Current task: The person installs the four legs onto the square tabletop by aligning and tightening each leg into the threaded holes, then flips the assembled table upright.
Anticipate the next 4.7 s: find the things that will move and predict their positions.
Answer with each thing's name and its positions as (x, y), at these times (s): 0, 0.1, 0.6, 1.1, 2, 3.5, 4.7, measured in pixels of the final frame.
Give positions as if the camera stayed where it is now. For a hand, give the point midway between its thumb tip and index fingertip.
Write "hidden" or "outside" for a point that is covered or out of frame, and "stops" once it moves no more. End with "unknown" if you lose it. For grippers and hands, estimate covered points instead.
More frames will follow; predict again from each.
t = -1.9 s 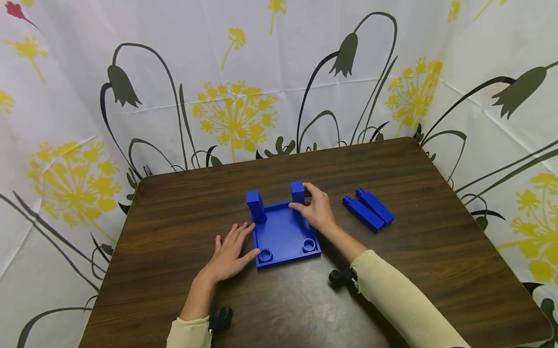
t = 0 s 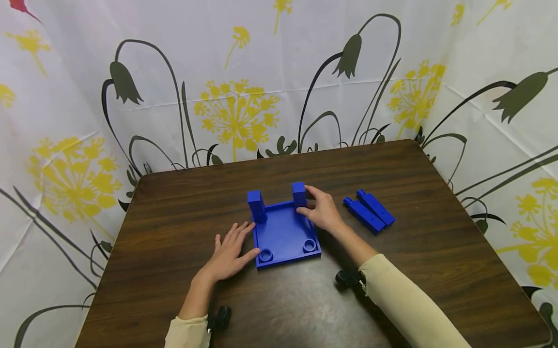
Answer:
blue square table leg: (365, 216) (365, 216) (365, 216) (362, 216) (359, 201) (271, 231) (262, 246)
right hand: (288, 198) (292, 199) (344, 207) (348, 214) (348, 202) (258, 227) (246, 244)

